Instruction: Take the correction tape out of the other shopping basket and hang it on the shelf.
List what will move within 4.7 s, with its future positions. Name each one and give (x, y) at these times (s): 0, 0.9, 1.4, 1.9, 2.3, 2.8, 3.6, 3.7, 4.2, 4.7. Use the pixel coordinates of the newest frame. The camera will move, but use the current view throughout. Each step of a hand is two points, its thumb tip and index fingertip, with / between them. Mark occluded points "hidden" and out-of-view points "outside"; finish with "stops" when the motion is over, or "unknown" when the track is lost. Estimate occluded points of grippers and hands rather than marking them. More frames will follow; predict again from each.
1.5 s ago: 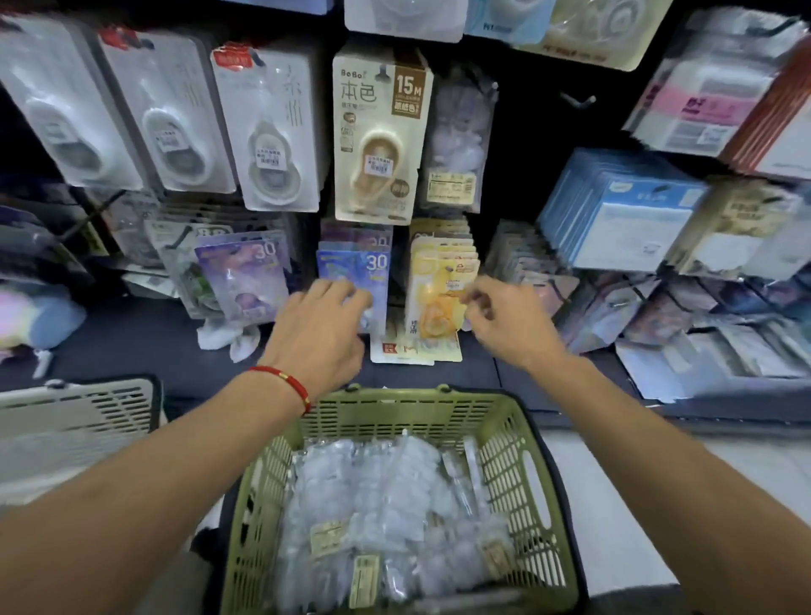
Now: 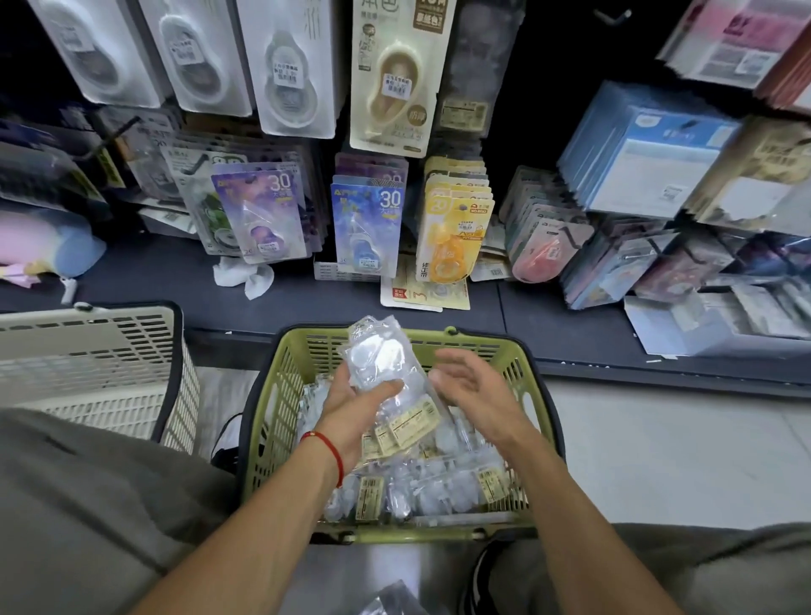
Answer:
clear correction tape pack with yellow label: (394, 384) (530, 117) (514, 98) (490, 46) hidden hidden hidden hidden hidden hidden
clear correction tape pack with yellow label: hidden (415, 140) (387, 128) (413, 126) (498, 86) (510, 84) (493, 47) (493, 47) hidden hidden
clear correction tape pack with yellow label: hidden (358, 137) (328, 128) (353, 130) (368, 145) (364, 142) (394, 171) (396, 171) (510, 100) (493, 93)
left hand: (404, 379)/(375, 355) (399, 149)/(358, 68) (376, 133)/(319, 64) (400, 135)/(344, 78) (398, 118)/(338, 78) (395, 110)/(334, 69) (421, 161)/(382, 111) (423, 157)/(385, 111) (398, 141)/(372, 101) (381, 158)/(375, 100)
right hand: (426, 373)/(432, 353) (541, 122)/(541, 123) (526, 97)/(527, 101) (423, 144)/(429, 151) (508, 111)/(507, 114) (525, 102)/(525, 108) (426, 159)/(427, 174) (416, 165)/(420, 183) (529, 92)/(516, 101) (520, 115)/(527, 102)

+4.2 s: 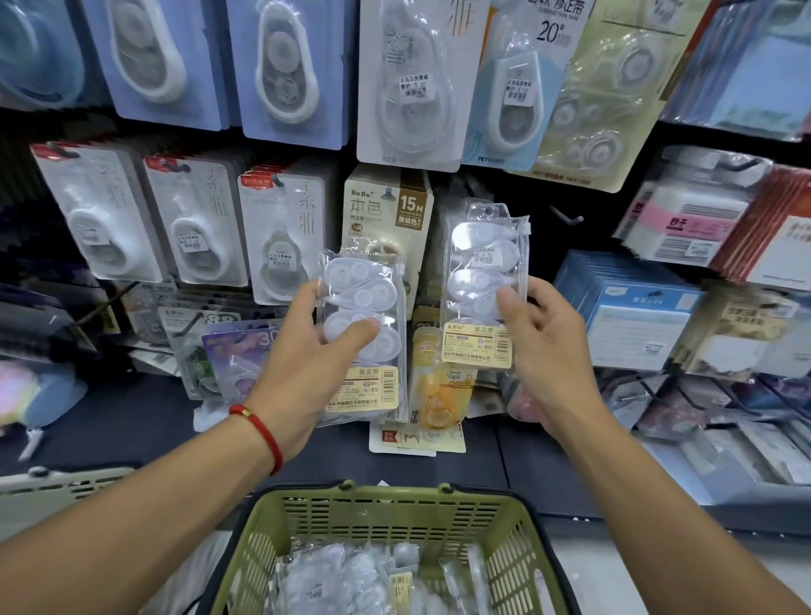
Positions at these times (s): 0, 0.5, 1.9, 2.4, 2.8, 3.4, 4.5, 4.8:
clear correction tape pack with yellow label: (484, 289) (469, 276) hidden hidden hidden hidden hidden hidden
clear correction tape pack with yellow label: (362, 334) (369, 333) (468, 260) (457, 219) (456, 225) (449, 311) stops
left hand: (380, 325)/(357, 287) (364, 336)/(360, 287) (380, 344)/(400, 283) (367, 341)/(390, 268) (362, 350)/(386, 286) outside/(370, 604) (351, 611)/(319, 595) (347, 604)/(305, 579)
right hand: (502, 284)/(490, 290) (496, 297)/(502, 283) (477, 316)/(490, 274) (448, 290)/(441, 237) (455, 289)/(448, 248) outside outside outside

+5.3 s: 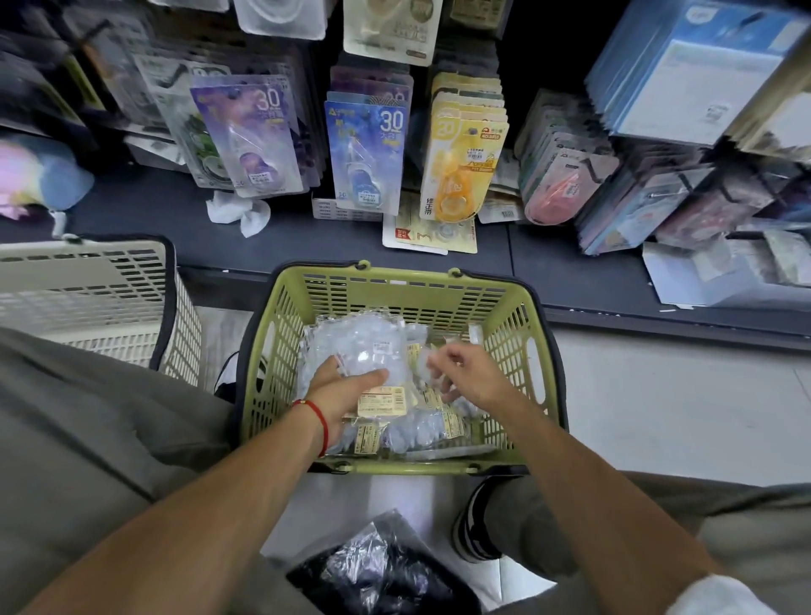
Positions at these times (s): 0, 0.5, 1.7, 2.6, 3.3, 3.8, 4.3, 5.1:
clear correction tape pack with yellow label: (450, 451) (438, 451) (493, 351) (473, 236) outside outside outside hidden
clear correction tape pack with yellow label: (379, 368) (355, 359) (370, 355) (396, 181) outside outside outside outside
left hand: (391, 369)/(343, 354) (369, 361)/(333, 347) (382, 354)/(329, 346) (410, 190)/(374, 185) outside outside outside outside
right hand: (430, 364)/(429, 370) (464, 452)/(453, 439) (501, 343)/(507, 327) (476, 268)/(492, 260) outside outside (448, 29)/(455, 25) outside

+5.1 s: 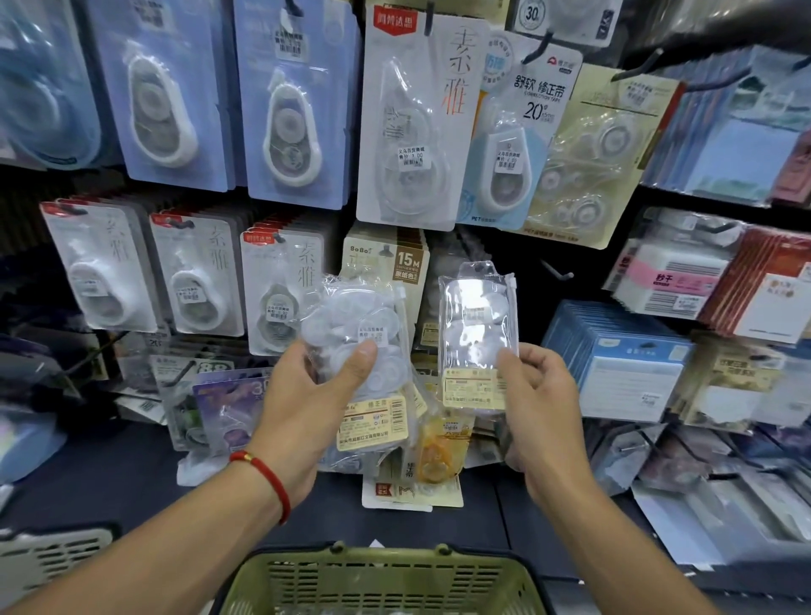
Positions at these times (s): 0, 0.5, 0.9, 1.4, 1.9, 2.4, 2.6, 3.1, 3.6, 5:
clear correction tape pack with yellow label: (478, 340) (465, 301) (465, 301) hidden hidden hidden hidden hidden hidden hidden
clear correction tape pack with yellow label: (366, 368) (382, 383) (417, 381) (480, 342) (460, 298) hidden hidden hidden hidden hidden
clear correction tape pack with yellow label: hidden hidden (360, 390) (370, 384) (388, 397) (477, 343) (477, 339) (475, 294) hidden hidden
clear correction tape pack with yellow label: hidden hidden hidden hidden hidden (369, 359) (368, 358) (430, 362) (476, 338) (452, 312)
left hand: (375, 349)/(360, 333) (394, 364)/(369, 341) (386, 361)/(376, 345) (369, 351)/(360, 336) (397, 368)/(372, 349) (380, 361)/(364, 343) (378, 364)/(364, 344) (412, 396)/(404, 347) (431, 426)/(427, 348) (342, 504)/(372, 461)
right hand: (504, 346)/(505, 347) (420, 383)/(427, 363) (434, 385)/(435, 374) (500, 339)/(497, 335) (400, 414)/(407, 407) (496, 353)/(490, 363) (496, 344)/(489, 349) (447, 366)/(442, 376) (500, 337)/(484, 353) (438, 452)/(428, 443)

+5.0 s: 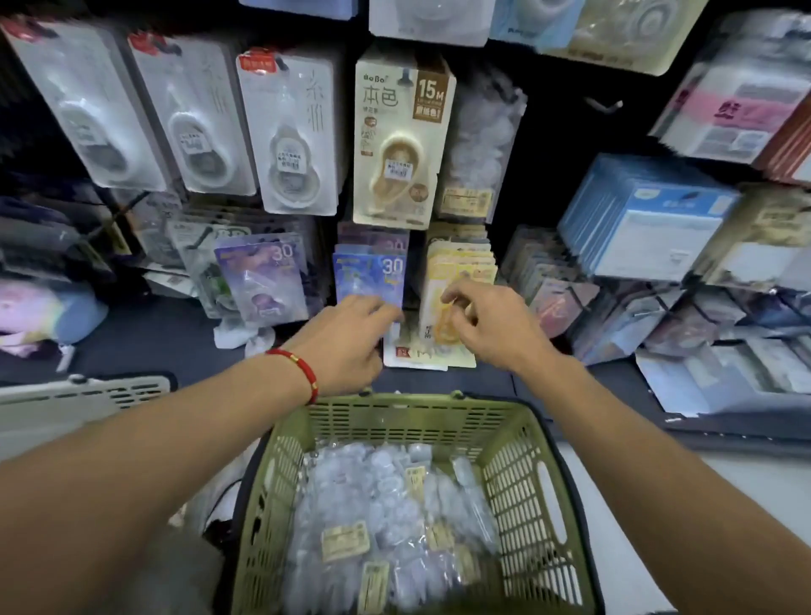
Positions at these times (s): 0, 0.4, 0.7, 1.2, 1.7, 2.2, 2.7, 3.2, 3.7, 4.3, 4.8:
clear correction tape pack with yellow label: hidden hidden hidden hidden hidden (444, 484) (472, 464) (415, 440) (467, 420) (481, 274) (523, 178)
clear correction tape pack with yellow label: hidden hidden hidden hidden hidden hidden hidden hidden (426, 424) (433, 262) (424, 202)
bunch of clear correction tape packs: hidden (343, 503) (333, 503) (290, 472) (331, 470) (341, 500) (379, 491) (352, 443) (382, 381) (391, 259) (373, 191)
left hand: (369, 348)/(395, 315) (327, 536)/(332, 492) (332, 512)/(314, 484) (281, 481)/(285, 458) (347, 471)/(328, 469) (339, 494)/(323, 481) (374, 479)/(350, 466) (383, 445)/(329, 431) (425, 396)/(388, 363) (442, 290)/(396, 233) (420, 225)/(371, 154)
right hand: (458, 307)/(448, 300) (382, 533)/(380, 496) (372, 533)/(359, 518) (342, 517)/(360, 497) (351, 518)/(338, 490) (435, 494)/(449, 459) (513, 433)/(506, 426) (440, 466)/(449, 467) (453, 416)/(455, 405) (478, 281)/(468, 269) (536, 172)/(529, 198)

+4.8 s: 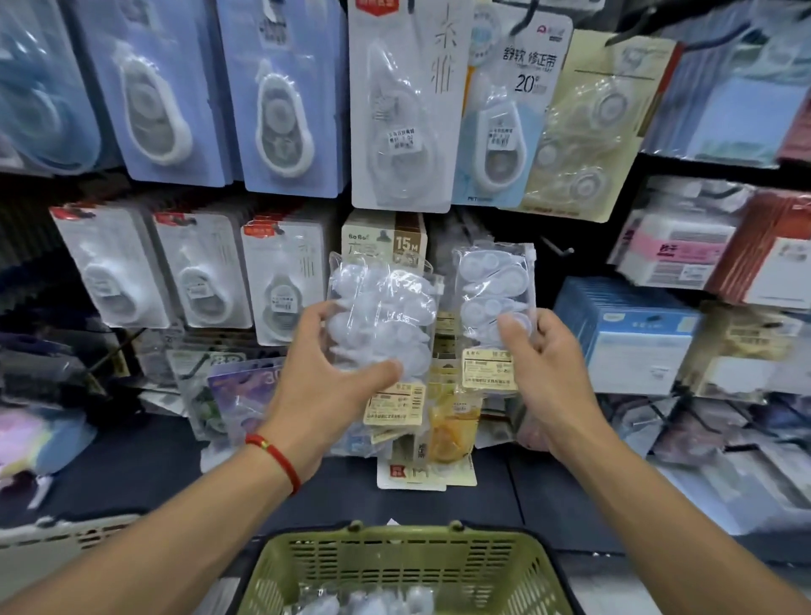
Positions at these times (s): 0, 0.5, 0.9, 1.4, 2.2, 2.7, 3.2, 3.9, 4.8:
clear correction tape pack with yellow label: (493, 317) (478, 322) (462, 380) (467, 405) (482, 323) (462, 285) hidden hidden hidden
clear correction tape pack with yellow label: (402, 345) (384, 341) (403, 354) (418, 376) (381, 355) (382, 356) (428, 356) (474, 323) (464, 280)
clear correction tape pack with yellow label: hidden hidden hidden hidden hidden hidden (380, 344) (376, 363) (392, 373)
bunch of clear correction tape packs: (355, 336) (337, 332) (362, 342) (381, 357) (325, 335) (324, 336) (344, 336) (323, 329) (338, 332)
left hand: (399, 366)/(352, 305) (386, 361)/(336, 298) (419, 382)/(366, 322) (435, 405)/(389, 336) (382, 362)/(319, 297) (381, 363)/(327, 304) (412, 366)/(355, 311) (377, 354)/(333, 304) (397, 367)/(347, 314)
right hand: (503, 313)/(501, 334) (486, 315)/(485, 319) (465, 336)/(469, 334) (494, 306)/(486, 331) (501, 239)/(494, 260) (511, 272)/(520, 268) (432, 347)/(439, 338) (482, 301)/(481, 293) (407, 357)/(413, 351)

